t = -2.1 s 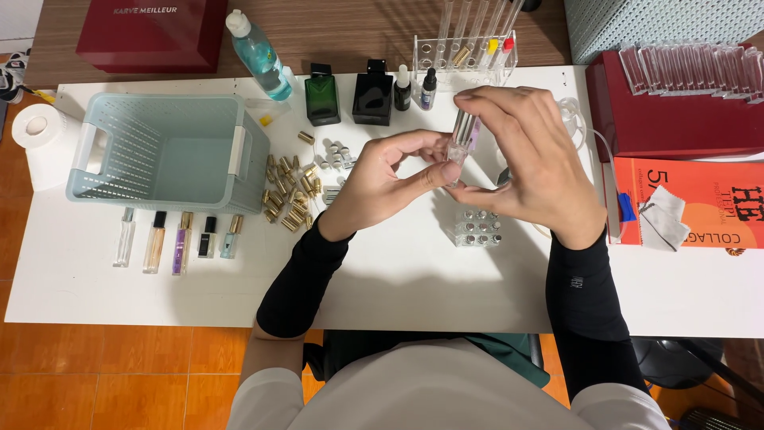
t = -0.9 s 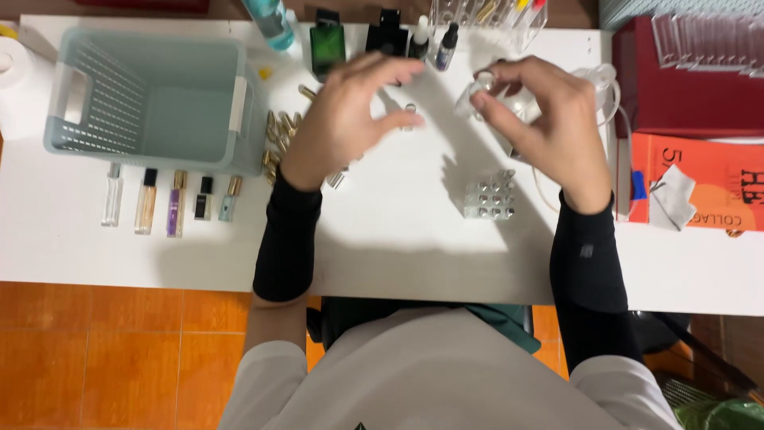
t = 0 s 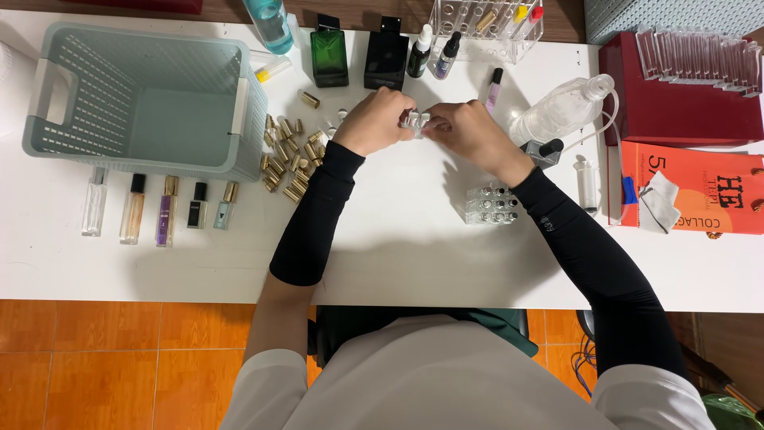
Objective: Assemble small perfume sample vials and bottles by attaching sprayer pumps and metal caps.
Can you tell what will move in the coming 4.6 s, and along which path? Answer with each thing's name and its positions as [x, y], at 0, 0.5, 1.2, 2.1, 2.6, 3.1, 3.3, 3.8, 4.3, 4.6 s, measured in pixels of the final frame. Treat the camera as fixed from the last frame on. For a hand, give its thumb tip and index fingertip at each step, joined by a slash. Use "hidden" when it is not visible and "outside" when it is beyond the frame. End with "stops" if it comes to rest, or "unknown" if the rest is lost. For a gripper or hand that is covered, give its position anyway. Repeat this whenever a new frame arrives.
clear glass vial with silver cap: [424, 123] [423, 120] [423, 138] stops
clear glass sprayer vial: [504, 190] [504, 190] [504, 190] [504, 190] [504, 190] [492, 194] [483, 171] [492, 168] [511, 179] [509, 173]
silver metal cap: hidden hidden [358, 165] [509, 117] [647, 128] [649, 128] [632, 128] [535, 138] [520, 151] [516, 135]
left hand: [410, 137]/[403, 124] [409, 144]/[409, 112] [311, 45]/[298, 32] [455, 120]/[460, 112] [483, 188]/[515, 188] [479, 193]/[495, 191] [476, 181]/[482, 165] [480, 184]/[481, 156] [493, 192]/[503, 154] [484, 180]/[497, 135]
right hand: [426, 132]/[429, 119] [431, 135]/[432, 103] [366, 160]/[362, 149] [521, 116]/[517, 90] [661, 143]/[676, 125] [661, 140]/[683, 118] [640, 129]/[667, 109] [548, 138]/[560, 131] [532, 142]/[538, 132] [509, 177]/[535, 115]

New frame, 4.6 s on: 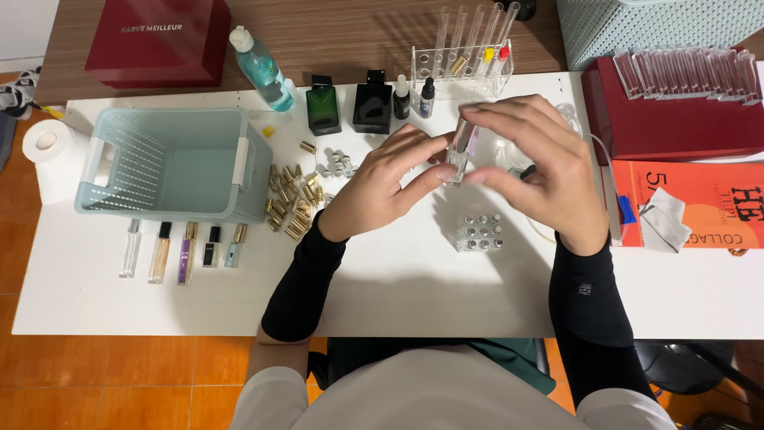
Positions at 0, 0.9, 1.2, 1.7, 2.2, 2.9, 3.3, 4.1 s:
clear glass sprayer vial: [456, 165] [441, 167] [442, 166] [444, 165] [445, 162] [421, 135] [417, 154] [408, 167]
silver metal cap: [463, 133] [446, 132] [446, 132] [448, 132] [448, 131] [427, 125] [419, 146] [407, 159]
left hand: [449, 178]/[455, 137] [440, 181]/[448, 150] [441, 181]/[449, 150] [442, 179]/[448, 147] [443, 176]/[447, 143] [420, 156]/[414, 110] [406, 174]/[406, 142] [391, 161]/[387, 120]
right hand: [465, 171]/[475, 114] [442, 192]/[459, 111] [444, 193]/[459, 115] [443, 191]/[458, 117] [447, 186]/[456, 113] [434, 142]/[442, 120] [428, 156]/[427, 142] [425, 156]/[423, 130]

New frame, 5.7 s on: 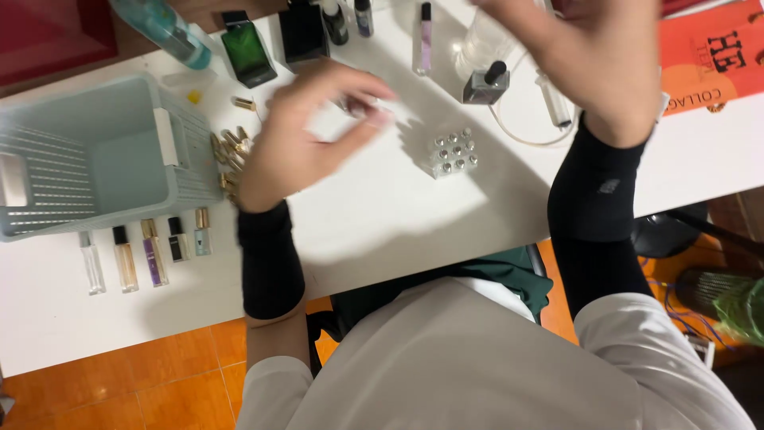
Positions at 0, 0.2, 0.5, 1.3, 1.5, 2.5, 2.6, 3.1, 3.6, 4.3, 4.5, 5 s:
clear glass sprayer vial: [438, 146] [438, 146] [438, 146] [429, 158] [418, 134] [402, 113] [399, 112] [390, 106] [393, 107] [394, 109] [389, 106] [328, 110]
silver metal cap: hidden outside outside outside outside [403, 57] [400, 64] [387, 53] [392, 59] [391, 69] [384, 68] [327, 101]
left hand: [378, 116]/[379, 99] [436, 152]/[443, 137] [438, 170]/[439, 153] [429, 160]/[422, 150] [422, 140]/[415, 126] [397, 95]/[376, 43] [394, 93]/[371, 41] [385, 96]/[359, 18] [404, 128]/[409, 87] [403, 129]/[402, 98] [398, 124]/[397, 94] [341, 124]/[326, 100]

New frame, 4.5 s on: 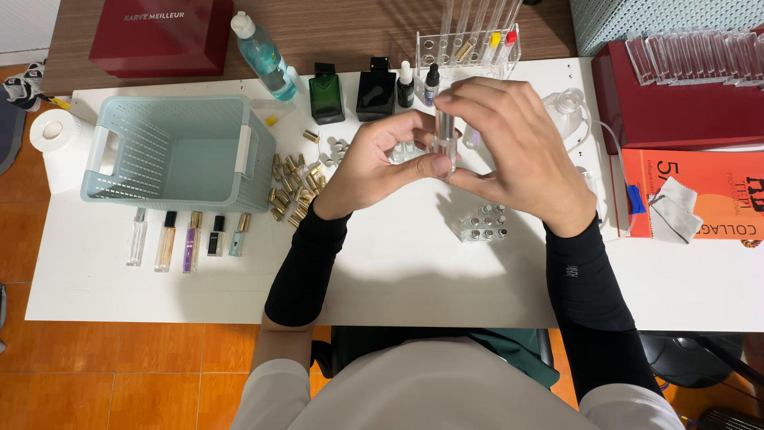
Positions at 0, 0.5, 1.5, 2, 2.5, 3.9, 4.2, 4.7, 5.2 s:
clear glass sprayer vial: [415, 150] [415, 150] [415, 150] [415, 150] [415, 150] [415, 150] [406, 154] [410, 153] [427, 164]
silver metal cap: [417, 139] [417, 139] [417, 139] [417, 139] [417, 139] [417, 139] [405, 145] [410, 145] [428, 154]
clear glass sprayer vial: [445, 153] [385, 146] [378, 165] [379, 163] [382, 163] [391, 162] [389, 161] [390, 160] [405, 174]
silver metal cap: [444, 123] [388, 138] [377, 157] [379, 155] [382, 154] [392, 153] [392, 153] [392, 149] [405, 164]
left hand: [446, 170]/[450, 145] [393, 160]/[386, 138] [381, 173]/[369, 151] [383, 170]/[363, 139] [382, 170]/[363, 133] [401, 178]/[389, 134] [400, 173]/[391, 144] [403, 175]/[388, 137] [251, 128]/[262, 111]
right hand: [440, 178]/[449, 100] [493, 158]/[553, 62] [515, 150]/[571, 70] [520, 162]/[564, 87] [517, 161]/[560, 89] [427, 152]/[425, 129] [420, 162]/[426, 154] [419, 162]/[425, 153] [494, 173]/[491, 163]

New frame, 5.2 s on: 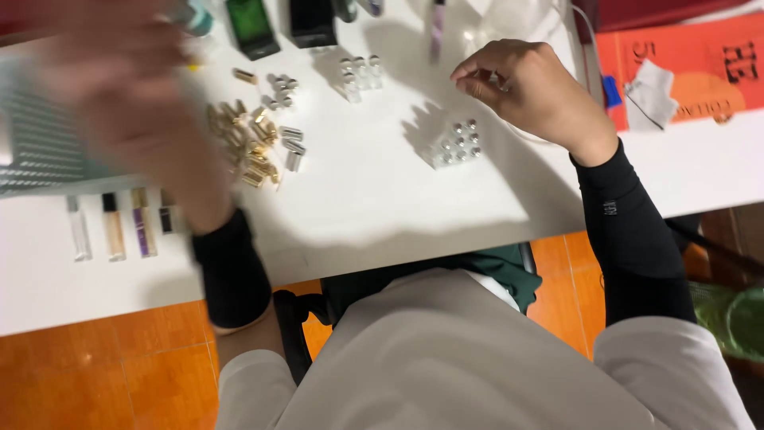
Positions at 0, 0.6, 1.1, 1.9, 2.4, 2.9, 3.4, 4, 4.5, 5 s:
clear glass sprayer vial: [457, 131] [477, 128] [361, 109] [243, 72] [158, 46] [328, 96] [392, 106] stops
silver metal cap: hidden hidden hidden hidden [306, 124] [434, 13] [415, 71] [391, 54] [396, 57] [399, 58]
left hand: [151, 71]/[159, 44] [66, 177]/[96, 135] [410, 122]/[389, 60] [192, 40]/[146, 55] [223, 58]/[165, 30] [375, 112]/[360, 74] [413, 130]/[395, 93] [404, 120]/[386, 87] [405, 127]/[391, 88] [406, 126]/[394, 95]
right hand: [461, 84]/[456, 73] [474, 135]/[478, 122] [423, 78]/[432, 45] [316, 138]/[305, 128] [316, 142]/[308, 131] [442, 20]/outside [427, 63]/[441, 47] [402, 152]/[388, 26] [407, 133]/[391, 24] [406, 130]/[397, 27]

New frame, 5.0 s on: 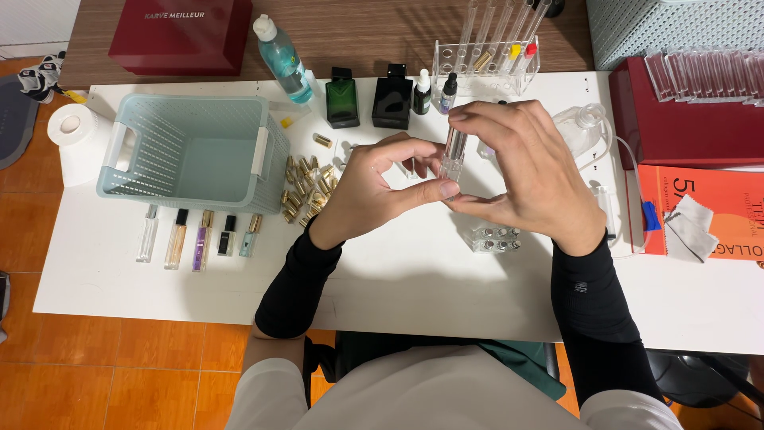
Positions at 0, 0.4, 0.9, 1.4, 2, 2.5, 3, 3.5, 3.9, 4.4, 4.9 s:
clear glass sprayer vial: [450, 177] [451, 176] [450, 175] [436, 149] [434, 169] [428, 170] [434, 174] [436, 168] [435, 167] [430, 171] [430, 171]
silver metal cap: [456, 142] [457, 143] [455, 144] [440, 130] [436, 160] [433, 162] [437, 167] [437, 161] [438, 160] [431, 162] [431, 162]
left hand: [450, 194]/[445, 169] [452, 195]/[445, 169] [452, 192]/[443, 166] [439, 169]/[432, 144] [420, 188]/[422, 122] [423, 191]/[427, 139] [422, 181]/[427, 139] [421, 180]/[427, 143] [422, 183]/[429, 143] [365, 129]/[360, 107] [134, 197]/[222, 147]
right hand: [448, 197]/[461, 122] [448, 196]/[462, 126] [449, 195]/[461, 127] [443, 184]/[459, 105] [435, 174]/[437, 156] [433, 181]/[438, 162] [438, 186]/[455, 179] [436, 179]/[454, 179] [436, 181]/[452, 178] [499, 185]/[501, 176] [524, 225]/[527, 216]

